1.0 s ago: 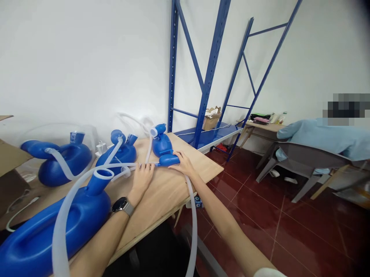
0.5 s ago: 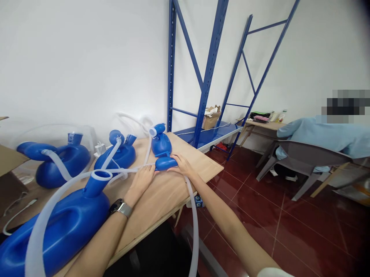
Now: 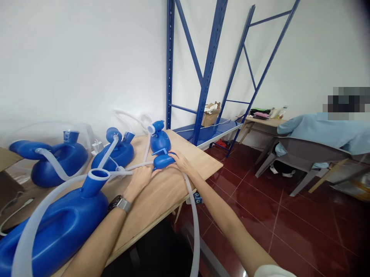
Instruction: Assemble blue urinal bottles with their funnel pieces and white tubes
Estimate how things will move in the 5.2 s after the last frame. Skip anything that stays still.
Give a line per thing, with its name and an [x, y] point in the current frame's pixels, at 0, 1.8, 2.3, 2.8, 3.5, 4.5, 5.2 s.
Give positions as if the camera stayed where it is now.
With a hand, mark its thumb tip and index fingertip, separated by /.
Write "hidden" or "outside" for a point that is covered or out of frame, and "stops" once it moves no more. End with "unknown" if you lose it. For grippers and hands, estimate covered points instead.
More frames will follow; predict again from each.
blue urinal bottle: [52, 225] [52, 225] [52, 225] [52, 225] [59, 231] [62, 228] [53, 228]
blue funnel piece with handle: [163, 162] [160, 156] [154, 158] [151, 162] [153, 178] stops
white corrugated tube with cap: [24, 250] outside outside outside [169, 249] stops
left hand: [159, 169]/[151, 169] [149, 205]/[156, 196] unknown
right hand: [167, 165]/[166, 155] [163, 160]/[161, 151] [154, 165]/[155, 152] [150, 166]/[152, 151] [93, 179]/[92, 173] [96, 169]/[94, 174] [182, 161]/[182, 154]

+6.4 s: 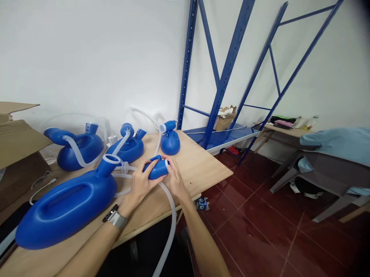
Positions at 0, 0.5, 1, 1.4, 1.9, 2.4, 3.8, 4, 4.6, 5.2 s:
blue funnel piece with handle: [157, 168] [167, 162] [168, 167] [174, 163] [174, 166] [172, 165] [173, 161] stops
white corrugated tube with cap: [167, 248] [167, 248] [164, 256] [168, 251] [164, 257] [158, 262] [176, 256] [180, 257] [181, 257] [182, 254]
small white ring: [168, 164] [183, 162] [181, 163] [189, 160] stops
left hand: [162, 172]/[157, 160] [152, 173]/[151, 156] [146, 176]/[147, 174] [152, 172]/[153, 170] [154, 177]/[155, 173] [154, 177]/[155, 174] [157, 170]/[157, 168] [155, 168]/[157, 169] [156, 171]/[156, 177] [155, 170]/[155, 172]
right hand: [169, 164]/[161, 156] [178, 158]/[178, 157] [178, 158]/[177, 158] [184, 157]/[184, 155] [181, 160]/[182, 155] [181, 159]/[182, 156] [185, 155]/[184, 153] stops

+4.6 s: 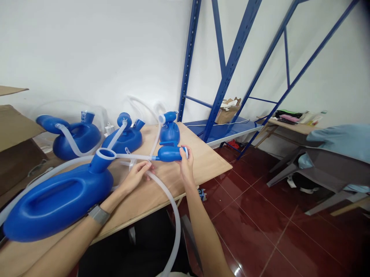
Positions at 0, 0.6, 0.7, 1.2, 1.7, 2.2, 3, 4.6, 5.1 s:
blue funnel piece with handle: [169, 154] [168, 154] [168, 154] [167, 155] [165, 156] [163, 156] [166, 154] [220, 153] [192, 148]
white corrugated tube with cap: [175, 248] [177, 245] [177, 245] [174, 247] [176, 248] [175, 249] [175, 249] [197, 218] [162, 244]
small white ring: [186, 152] [186, 153] [186, 153] [185, 153] [182, 154] [181, 157] [184, 155] hidden hidden
left hand: [153, 163]/[154, 169] [153, 162]/[152, 164] [153, 163]/[153, 165] [153, 164]/[153, 170] [152, 165]/[153, 173] [151, 165]/[148, 174] [152, 163]/[154, 168] [166, 203]/[172, 183] [167, 169]/[171, 160]
right hand: [181, 148]/[181, 147] [181, 148]/[180, 147] [181, 148]/[180, 147] [179, 149]/[179, 148] [178, 150]/[178, 148] [175, 154]/[176, 149] [179, 152]/[181, 147] [213, 150]/[213, 144] [204, 151]/[195, 148]

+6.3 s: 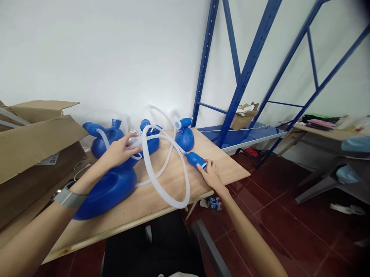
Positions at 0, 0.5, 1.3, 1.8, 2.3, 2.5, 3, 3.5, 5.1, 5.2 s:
blue urinal bottle: [107, 190] [107, 190] [107, 190] [107, 190] [107, 190] [96, 190] [97, 190] hidden hidden [96, 190]
blue funnel piece with handle: [195, 160] [189, 155] [189, 162] [204, 161] stops
white corrugated tube with cap: [168, 199] [176, 189] [136, 195] [155, 191] [141, 208] [140, 206] [121, 225] [116, 232] [121, 249] [121, 256]
small white ring: [204, 165] [201, 167] [195, 169] [214, 166] stops
left hand: [143, 145]/[137, 138] [143, 136]/[141, 137] [145, 142]/[142, 144] [146, 146]/[142, 145] [122, 140]/[123, 140] [118, 159]/[120, 157] [110, 155]/[115, 150] unknown
right hand: [198, 165]/[203, 160] [183, 159]/[184, 151] [183, 156]/[181, 152] [145, 145]/[141, 141] [139, 147]/[139, 142] [134, 151]/[133, 141] [127, 159]/[126, 146] [126, 157]/[126, 145] [122, 164]/[124, 146] [122, 164]/[122, 145]

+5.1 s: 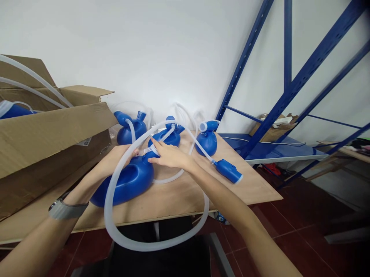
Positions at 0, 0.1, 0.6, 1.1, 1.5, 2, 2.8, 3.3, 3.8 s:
white corrugated tube with cap: [139, 246] [139, 254] [144, 236] [144, 246] [144, 246] [143, 245] [146, 245] stops
right hand: [147, 159]/[149, 140] [147, 158]/[148, 139] [142, 153]/[149, 147] stops

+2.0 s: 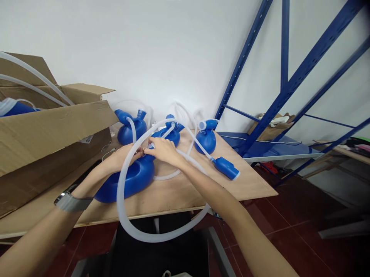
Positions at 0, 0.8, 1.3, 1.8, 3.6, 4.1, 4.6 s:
blue urinal bottle: [126, 178] [125, 178] [126, 179] [127, 175] [141, 169] [166, 167] [169, 168]
blue funnel piece with handle: [227, 168] [227, 168] [227, 168] [227, 168] hidden hidden [205, 143]
white corrugated tube with cap: [145, 237] [148, 237] [147, 236] [149, 236] [209, 172] [214, 197] outside
small white ring: [237, 175] [237, 175] [237, 175] [237, 175] hidden hidden [218, 110]
left hand: [144, 152]/[142, 155] [145, 154]/[142, 156] [142, 156]/[141, 157] [143, 151]/[143, 151] [148, 150]/[139, 144] [179, 152]/[170, 142] [186, 163]/[178, 143]

